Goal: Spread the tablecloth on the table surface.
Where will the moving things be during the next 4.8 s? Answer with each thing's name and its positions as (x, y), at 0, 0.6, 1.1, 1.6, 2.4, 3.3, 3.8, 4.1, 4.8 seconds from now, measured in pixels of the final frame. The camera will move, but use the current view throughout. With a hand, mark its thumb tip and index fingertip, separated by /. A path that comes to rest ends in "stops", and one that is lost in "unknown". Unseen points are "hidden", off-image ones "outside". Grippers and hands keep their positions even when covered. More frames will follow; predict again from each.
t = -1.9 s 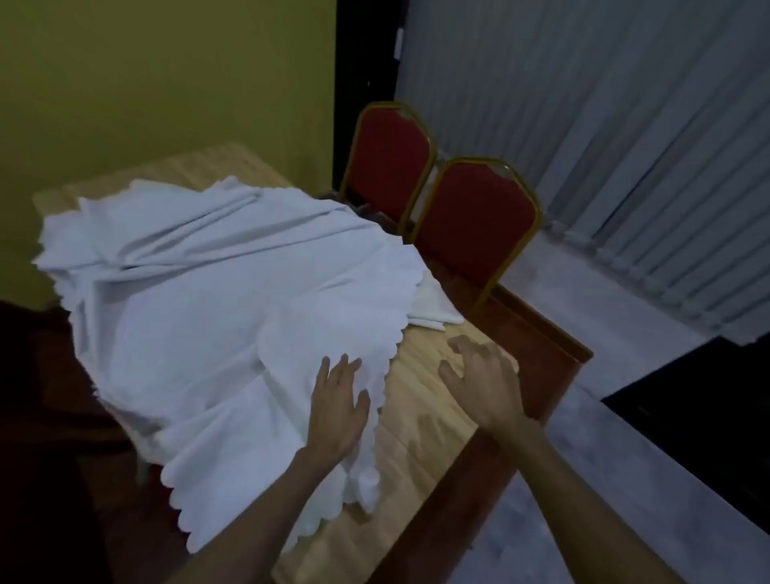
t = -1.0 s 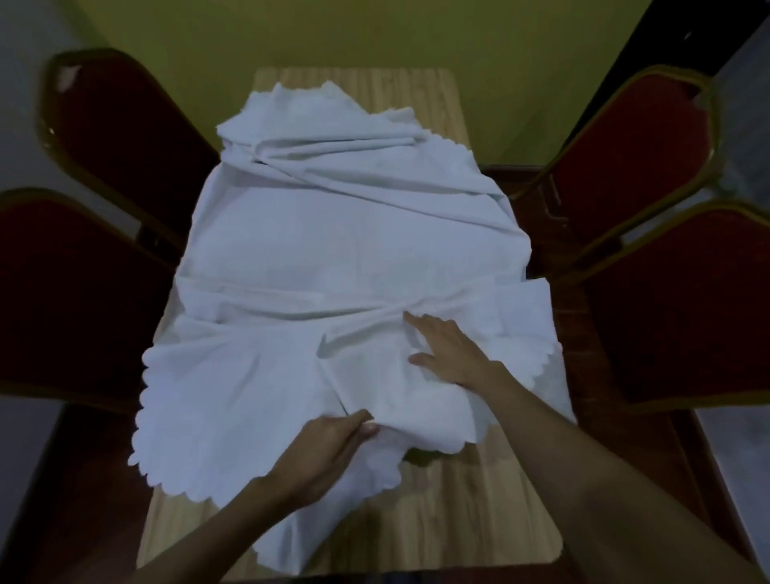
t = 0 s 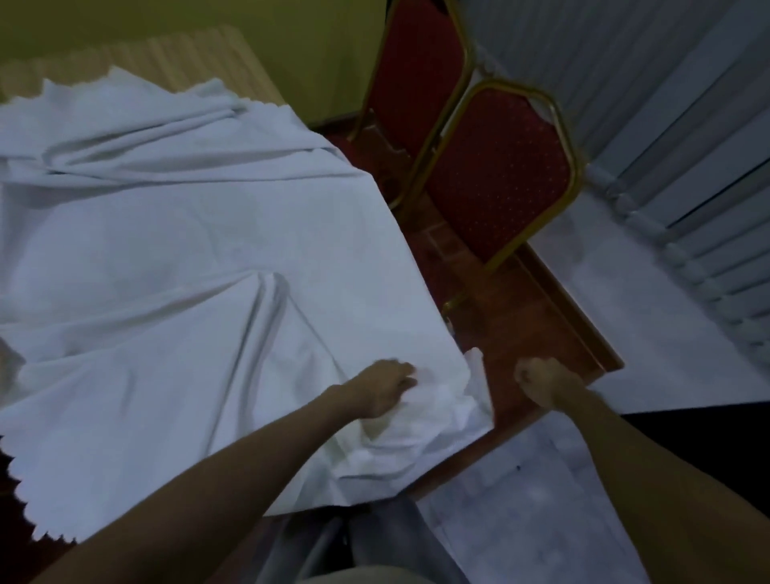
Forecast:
white scalloped tablecloth: (205, 259) (215, 265) (223, 250) (220, 258) (222, 260) (236, 236) stops
left hand: (413, 381)/(409, 379) (220, 387)/(226, 369) (201, 356)/(209, 350) (167, 439)/(165, 408) outside/(80, 575) outside outside outside outside
right hand: (522, 378)/(517, 380) (275, 318)/(292, 299) (226, 347)/(232, 344) (169, 443)/(173, 447) (254, 420)/(204, 421) outside outside outside outside

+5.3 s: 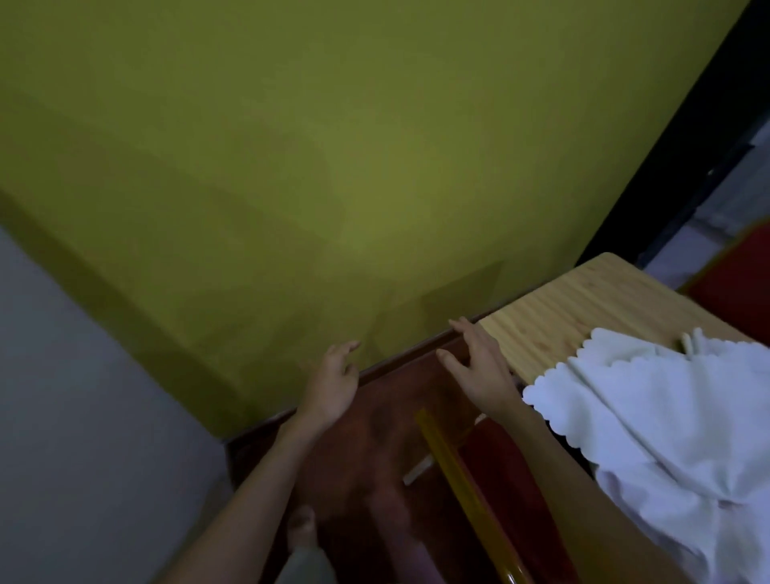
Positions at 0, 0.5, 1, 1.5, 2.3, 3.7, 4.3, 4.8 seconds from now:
white scalloped tablecloth: (686, 446) (686, 446) (686, 446) (686, 446) outside outside (727, 429) (666, 384)
left hand: (351, 366)/(357, 344) (410, 264)/(419, 251) (568, 244)/(579, 240) (643, 301)/(666, 309) (708, 377)/(712, 388) (646, 316)/(659, 326) (583, 323)/(584, 332) (495, 263)/(484, 259)
right hand: (440, 349)/(450, 319) (459, 272)/(482, 266) (616, 275)/(663, 282) (680, 352)/(730, 377) (724, 378)/(691, 381) (712, 392)/(719, 398) (643, 373)/(647, 374) (496, 345)/(499, 356)

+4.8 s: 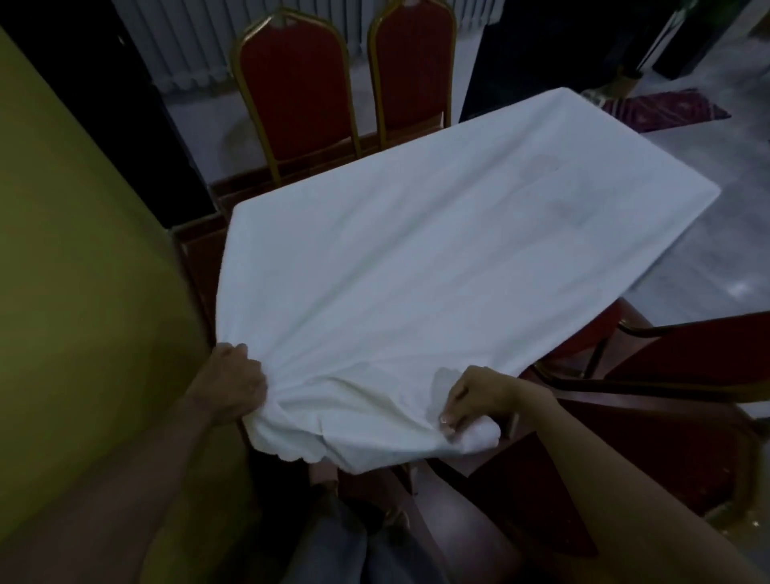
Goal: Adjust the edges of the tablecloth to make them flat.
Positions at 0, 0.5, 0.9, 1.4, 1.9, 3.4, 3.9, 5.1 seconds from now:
white scalloped tablecloth: (445, 247) (462, 242) (462, 242) (445, 230) (446, 228) (453, 233) (453, 237) (447, 243)
left hand: (260, 380)/(241, 396) (331, 392)/(346, 363) (319, 352)/(326, 329) (309, 318)/(304, 287) (312, 314)/(310, 287) (349, 368)/(321, 336) (360, 393)/(333, 359) (349, 451)/(342, 436)
right hand: (442, 427)/(449, 423) (444, 379)/(432, 360) (415, 341)/(401, 324) (371, 305)/(364, 282) (396, 302)/(387, 290) (427, 358)/(412, 335) (428, 380)/(411, 353) (343, 442)/(343, 439)

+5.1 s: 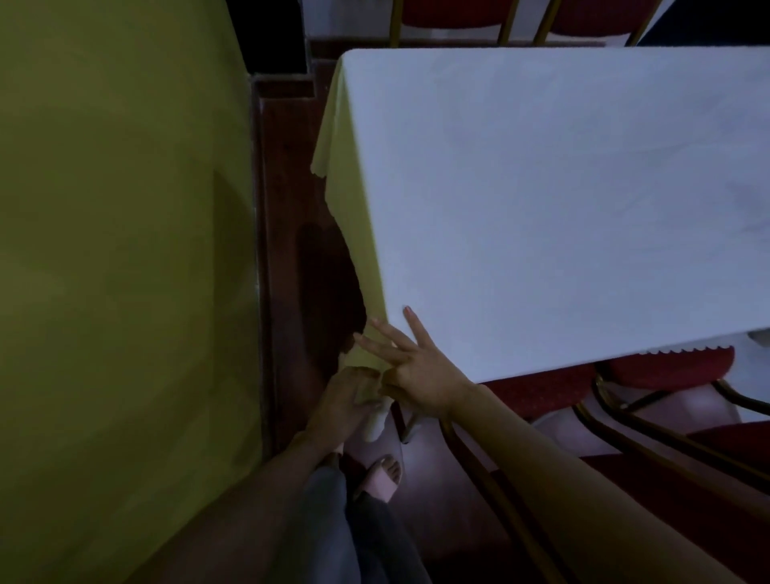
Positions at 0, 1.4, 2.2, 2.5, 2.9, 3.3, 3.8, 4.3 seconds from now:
white scalloped tablecloth: (584, 205) (590, 204) (587, 207) (555, 197) stops
left hand: (382, 398)/(378, 378) (357, 358)/(366, 344) (386, 301)/(384, 320) (499, 317)/(468, 267) (741, 378)/(754, 309) outside outside outside
right hand: (383, 390)/(383, 385) (416, 394)/(393, 338) (447, 400)/(444, 336) (577, 397)/(600, 336) outside outside outside outside

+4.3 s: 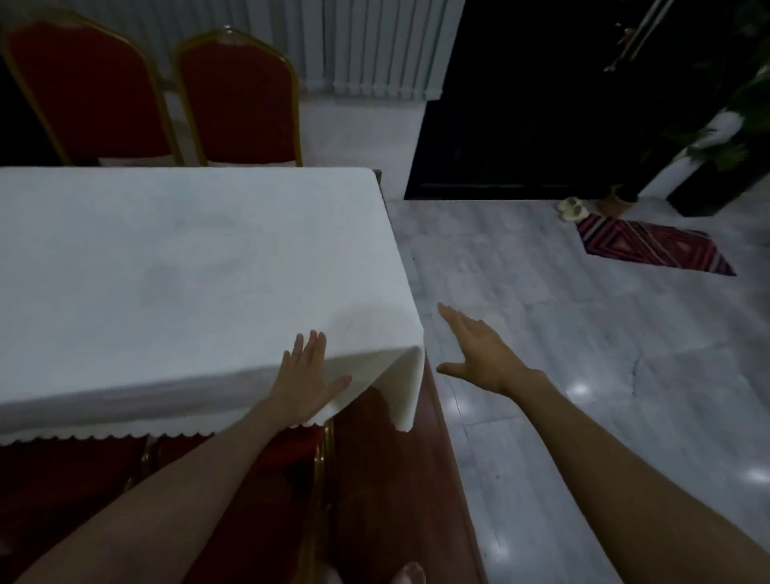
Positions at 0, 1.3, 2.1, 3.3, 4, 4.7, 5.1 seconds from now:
white scalloped tablecloth: (162, 283) (146, 294) (160, 295) (189, 280) (184, 276) (181, 275) (188, 273)
left hand: (349, 373)/(321, 331) (373, 328)/(347, 317) (388, 330)/(364, 313) (431, 333)/(399, 297) (421, 326)/(400, 297) (419, 322)/(401, 299) (432, 326)/(399, 304)
right hand: (435, 368)/(443, 302) (404, 311)/(385, 294) (443, 348)/(436, 335) (444, 335)/(442, 333) (447, 334)/(446, 330) (419, 299)/(418, 304) (434, 273)/(425, 280)

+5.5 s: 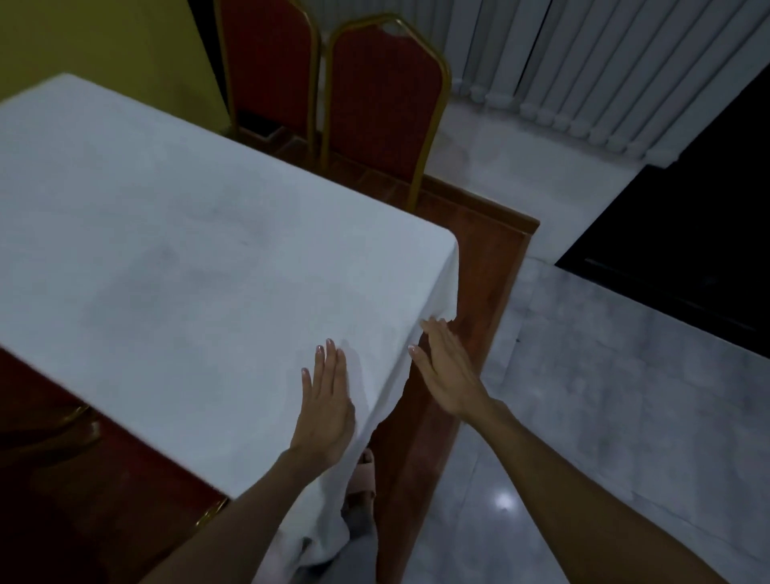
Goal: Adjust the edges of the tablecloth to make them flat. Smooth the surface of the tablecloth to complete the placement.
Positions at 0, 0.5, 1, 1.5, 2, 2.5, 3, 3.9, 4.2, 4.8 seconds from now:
white scalloped tablecloth: (174, 265) (174, 265) (215, 279) (207, 285) (218, 287) (223, 290) (221, 292) (136, 340) stops
left hand: (342, 395)/(334, 349) (422, 267)/(409, 235) (443, 254)/(422, 233) (436, 242)/(419, 228) (447, 251)/(430, 230) (457, 248)/(453, 245) (470, 252)/(432, 217) (439, 288)/(412, 259) (423, 230)/(404, 207) (464, 58)/(442, 33)
right hand: (414, 345)/(423, 320) (463, 264)/(464, 229) (454, 254)/(465, 253) (452, 270)/(454, 262) (468, 277)/(470, 252) (471, 274)/(473, 274) (469, 320)/(473, 311) (438, 246)/(443, 222) (467, 200)/(468, 177) (501, 9)/outside

